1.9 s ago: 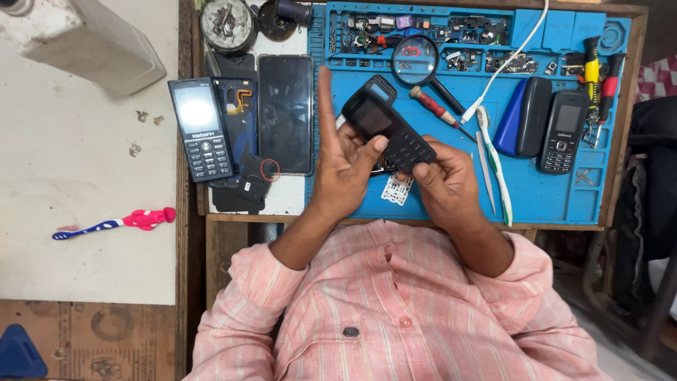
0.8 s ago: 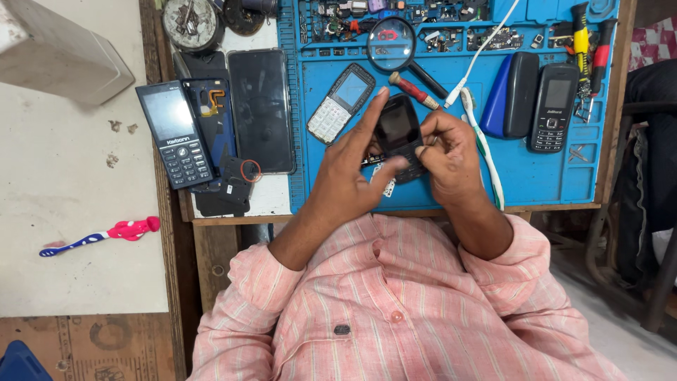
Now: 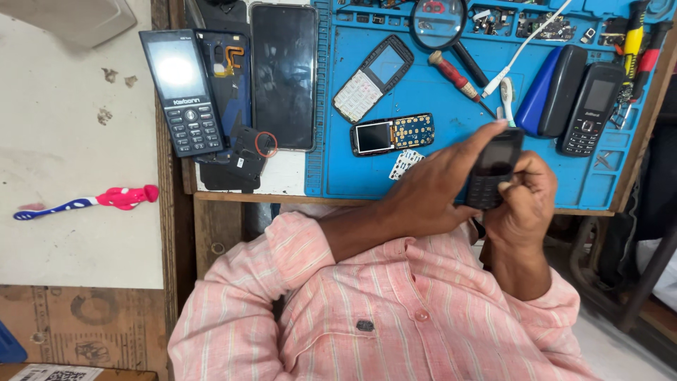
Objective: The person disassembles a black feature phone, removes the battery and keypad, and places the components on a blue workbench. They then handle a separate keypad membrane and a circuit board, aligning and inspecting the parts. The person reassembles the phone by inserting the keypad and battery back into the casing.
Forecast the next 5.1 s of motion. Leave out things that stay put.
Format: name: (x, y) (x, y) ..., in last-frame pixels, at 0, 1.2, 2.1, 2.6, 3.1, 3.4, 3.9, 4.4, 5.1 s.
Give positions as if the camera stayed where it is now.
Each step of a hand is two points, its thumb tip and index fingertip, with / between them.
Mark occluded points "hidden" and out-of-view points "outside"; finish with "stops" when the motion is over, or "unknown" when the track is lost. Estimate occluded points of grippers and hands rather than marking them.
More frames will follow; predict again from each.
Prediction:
black feature phone body: (493, 169) (504, 161) (498, 157) (501, 157) (495, 161) (498, 160) (498, 159) (495, 159) (504, 163)
phone front casing with keypad: (373, 78) (373, 78) (373, 78) (373, 78) (373, 78) (384, 78) (348, 60) (362, 65) (336, 49)
left hand: (481, 210)/(500, 120) (494, 209)/(515, 112) (492, 204)/(506, 104) (501, 205)/(512, 103) (484, 222)/(496, 101) (402, 108)/(391, 47) (342, 68)/(358, 49) (356, 80)/(368, 52) (333, 65)/(340, 46)
right hand: (507, 186)/(508, 181) (513, 184)/(516, 171) (508, 179)/(511, 171) (507, 176)/(511, 170) (507, 179)/(515, 173) (509, 178)/(514, 171) (509, 177)/(514, 177) (507, 179)/(512, 175) (517, 183)/(521, 177)

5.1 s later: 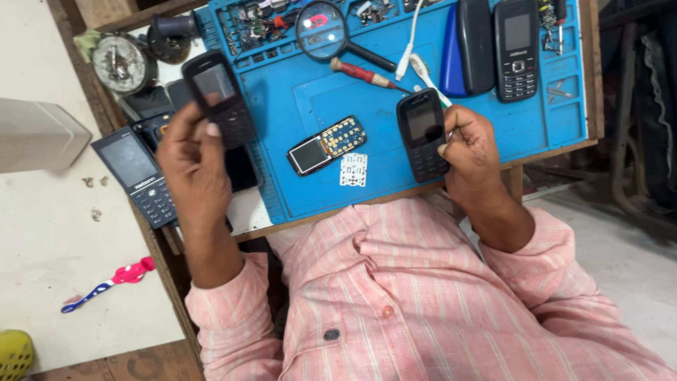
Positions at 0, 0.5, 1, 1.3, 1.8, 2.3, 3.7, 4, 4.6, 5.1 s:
black feature phone body: (424, 135) (421, 133) (396, 139) (387, 142) (388, 144) (390, 146) (340, 153) (344, 155) (348, 149) (329, 145)
black phone battery: hidden hidden hidden hidden hidden hidden (324, 178) (331, 179) (329, 174) (311, 165)
left hand: (213, 119)/(213, 100) (227, 131)/(226, 102) (406, 196)/(356, 100) (400, 190)/(349, 100) (401, 190)/(362, 103) (403, 192)/(362, 105) (258, 150)/(346, 88) (261, 153)/(353, 97) (318, 136)/(364, 98) (285, 118)/(334, 82)
right hand: (446, 150)/(444, 144) (444, 150)/(441, 141) (417, 157)/(412, 143) (408, 156)/(408, 144) (412, 159)/(411, 150) (411, 160)/(410, 151) (344, 206)/(357, 151) (348, 201)/(354, 150) (352, 203)/(358, 173) (348, 209)/(363, 157)

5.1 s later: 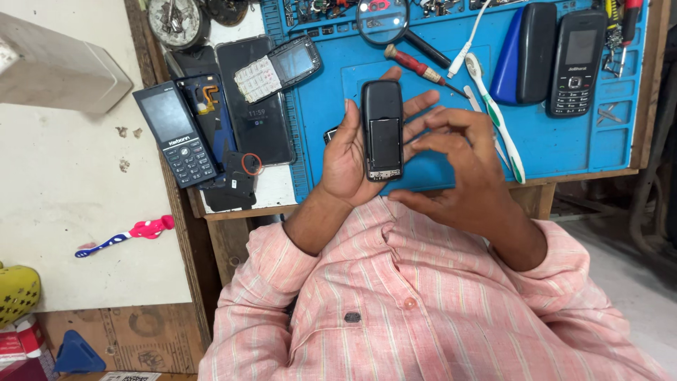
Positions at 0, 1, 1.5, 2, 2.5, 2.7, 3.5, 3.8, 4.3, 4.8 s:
black feature phone body: (383, 130) (347, 118) (321, 116) (392, 110) (387, 114) (388, 113) (406, 119) (413, 122) (419, 132) (425, 134)
black phone battery: (384, 144) (463, 154) (458, 140) (461, 139) stops
left hand: (345, 96)/(399, 67) (318, 117)/(337, 65) (285, 113)/(287, 56) (378, 135)/(338, 57) (407, 138)/(348, 66) (411, 138)/(348, 65) (436, 165)/(368, 68) (438, 167)/(385, 75) (438, 175)/(406, 81) (450, 177)/(412, 81)
right hand: (392, 198)/(419, 147) (454, 159)/(447, 139) (429, 158)/(434, 133) (429, 152)/(424, 110) (418, 158)/(414, 127) (424, 156)/(413, 124) (433, 155)/(431, 132) (445, 149)/(440, 108) (435, 138)/(427, 85) (441, 138)/(432, 85)

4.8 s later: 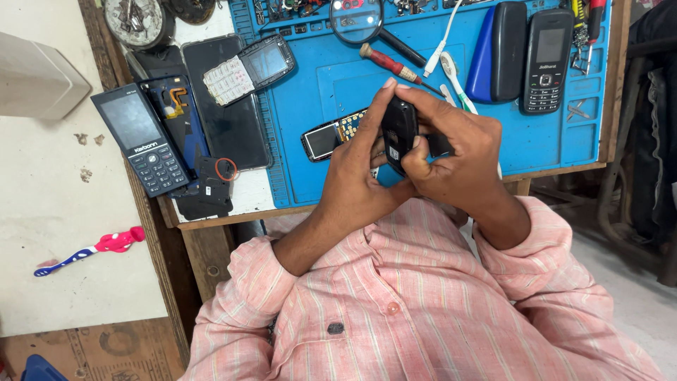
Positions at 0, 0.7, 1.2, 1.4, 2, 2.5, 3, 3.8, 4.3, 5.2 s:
black feature phone body: (400, 134) (400, 134) (404, 134) (409, 140) (422, 143) (427, 145) (416, 133) (392, 159) (420, 174) (402, 200)
left hand: (427, 177)/(385, 81) (424, 171)/(386, 81) (426, 180)/(392, 83) (416, 177)/(401, 85) (411, 174)/(426, 99) (415, 180)/(431, 100) (422, 187)/(398, 71) (317, 142)/(392, 84) (423, 212)/(420, 116) (408, 197)/(404, 161)
right hand: (416, 138)/(405, 85) (418, 142)/(405, 85) (420, 145)/(412, 87) (430, 138)/(424, 86) (451, 125)/(444, 106) (460, 123)/(447, 105) (442, 138)/(450, 83) (425, 168)/(431, 133) (450, 135)/(445, 103) (411, 179)/(398, 154)

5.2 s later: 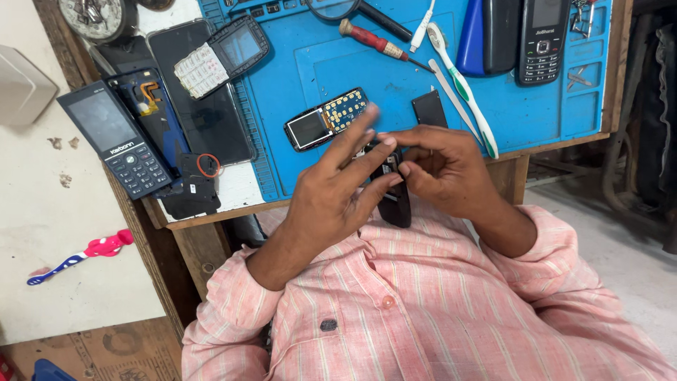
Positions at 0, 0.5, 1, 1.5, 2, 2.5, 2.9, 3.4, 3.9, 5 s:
black feature phone body: (391, 186) (384, 187) (386, 182) (384, 183) (384, 181) (387, 184) (374, 176) (370, 173) (379, 181) (177, 118)
black phone front frame: hidden hidden hidden (401, 183) (402, 178) (423, 163) (401, 151) (417, 137) (436, 143) (429, 139)
white rubber keypad: hidden hidden hidden (388, 164) (384, 167) (398, 157) (398, 153) (398, 147) stops
left hand: (397, 183)/(390, 145) (397, 171)/(383, 155) (394, 171)/(389, 159) (390, 165)/(387, 140) (388, 165)/(383, 139) (374, 168)/(395, 141) (354, 147)/(380, 137) (355, 143)/(375, 111) (359, 164)/(387, 100) (153, 62)/(126, 16)
right hand: (400, 163)/(386, 137) (412, 193)/(385, 138) (404, 193)/(386, 138) (416, 217)/(396, 135) (410, 219)/(392, 136) (413, 203)/(431, 121) (421, 195)/(404, 111) (432, 185)/(404, 118) (441, 188)/(426, 132) (444, 175)/(423, 146)

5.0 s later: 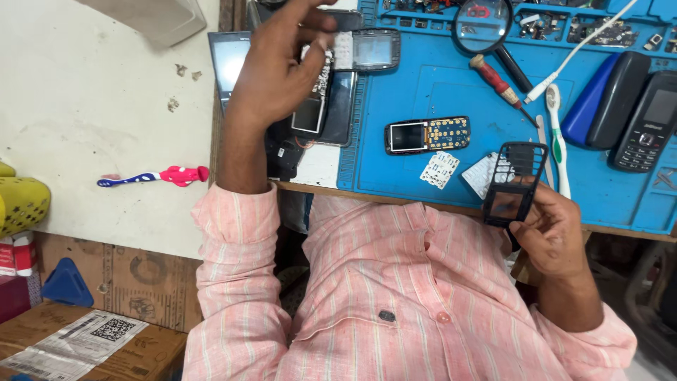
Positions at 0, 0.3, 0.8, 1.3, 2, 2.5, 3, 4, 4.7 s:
black phone front frame: (514, 184) (517, 183) (533, 179) (496, 174) (499, 174) (506, 174) (514, 179) (514, 174) (513, 180)
white rubber keypad: (486, 176) (486, 176) (480, 159) (493, 162) (502, 161) (501, 163) (506, 163) (503, 158) (503, 168)
left hand: (324, 37)/outside (370, 80)/(376, 49) (479, 171)/(485, 138) (490, 158)/(480, 149) (501, 159)/(494, 130) (503, 167)/(503, 154) (499, 171)/(505, 153) (495, 177)/(509, 144) (511, 179)/(521, 146)
right hand: (517, 222)/(507, 189) (515, 223)/(510, 182) (528, 216)/(528, 177) (483, 211)/(491, 169) (482, 222)/(490, 167) (506, 190)/(532, 161) (534, 179)/(545, 172) (526, 178)/(533, 173) (525, 174)/(538, 146)

